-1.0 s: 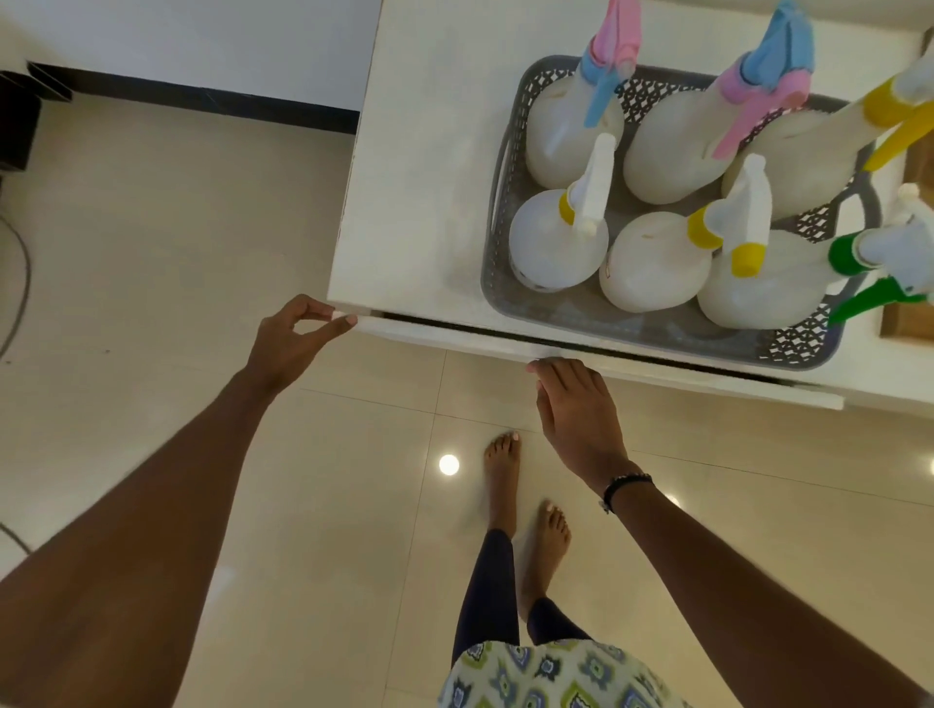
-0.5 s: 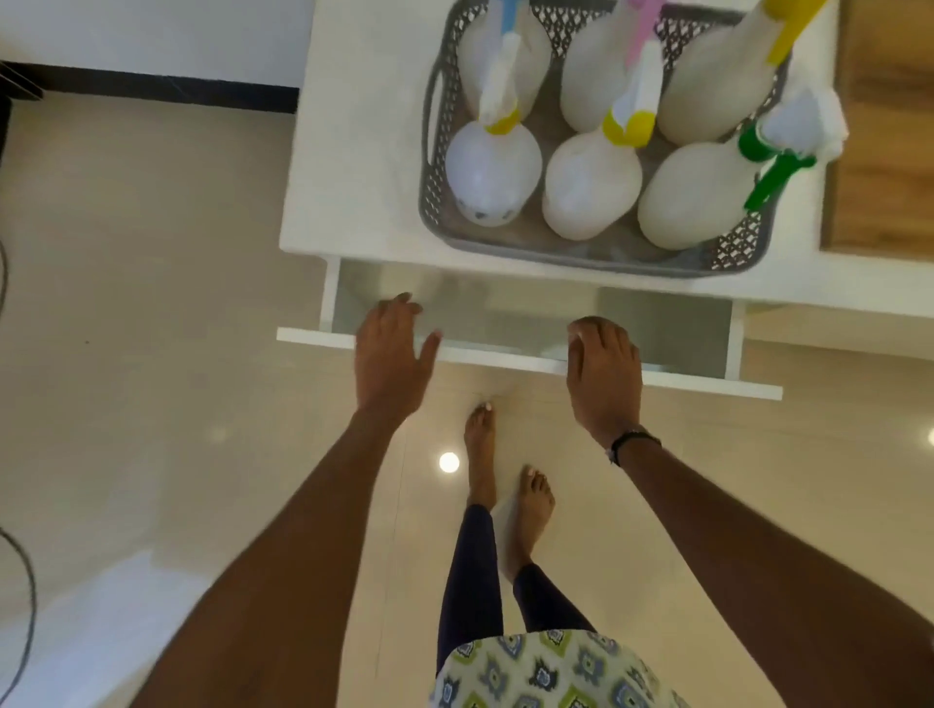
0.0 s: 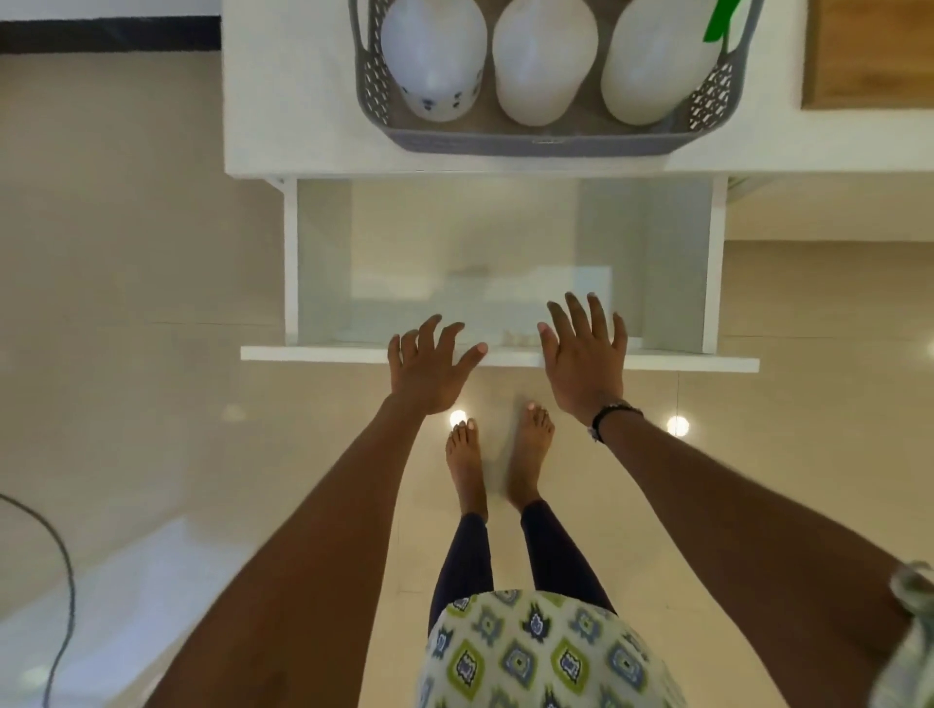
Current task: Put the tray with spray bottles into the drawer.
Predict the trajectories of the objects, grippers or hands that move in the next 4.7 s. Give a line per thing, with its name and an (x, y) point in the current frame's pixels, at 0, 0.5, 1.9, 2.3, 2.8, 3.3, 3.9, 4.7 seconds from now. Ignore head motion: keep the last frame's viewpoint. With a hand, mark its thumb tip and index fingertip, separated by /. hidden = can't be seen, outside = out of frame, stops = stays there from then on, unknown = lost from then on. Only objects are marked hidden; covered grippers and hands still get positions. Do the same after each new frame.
white drawer: (502, 272) (502, 308) stops
gray tray with spray bottles: (552, 61) (552, 61) (546, 25) (544, 160) (536, 344) (511, 311) (501, 294) (500, 288)
left hand: (484, 344)/(459, 322) (477, 425)/(457, 390) (356, 37)/(363, 28) (363, 188)/(370, 135) (366, 363)/(367, 329) (393, 338)/(394, 323) (403, 314)/(402, 304) (396, 377)/(386, 352)
right hand: (548, 323)/(555, 303) (541, 401)/(549, 400) (771, 10)/(763, 22) (746, 175)/(738, 185) (719, 353)/(705, 347) (644, 317)/(634, 314) (607, 308)/(600, 308) (648, 355)/(648, 339)

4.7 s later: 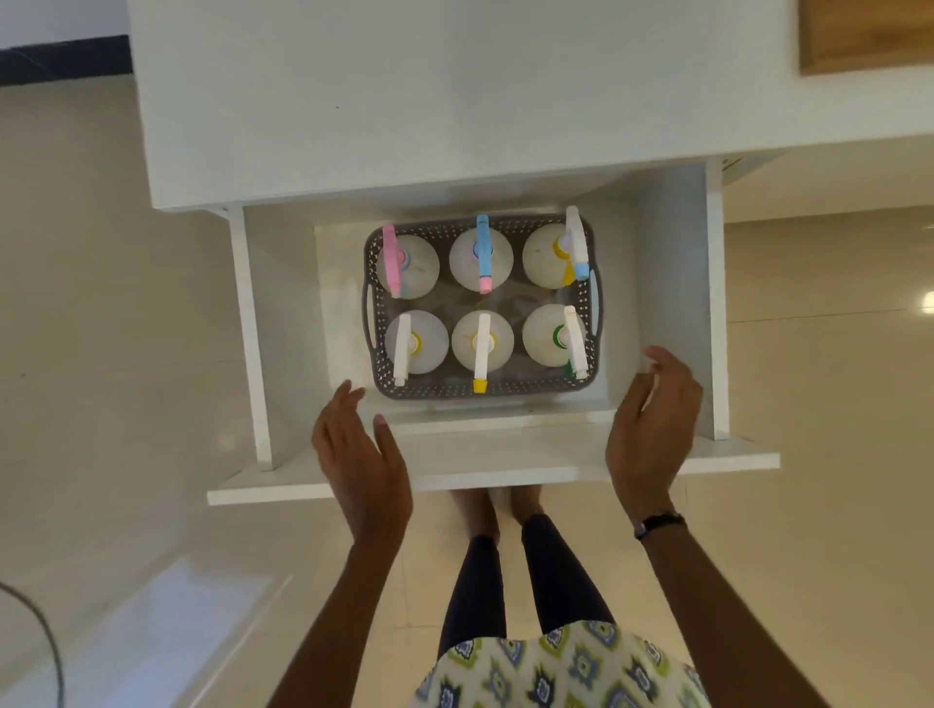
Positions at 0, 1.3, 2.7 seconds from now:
white drawer: (487, 336) (476, 279) (469, 181)
left hand: (374, 420)/(360, 392) (443, 296)/(419, 251) (424, 129)/(419, 86)
right hand: (654, 368)/(651, 349) (500, 291)/(520, 237) (494, 148)/(496, 101)

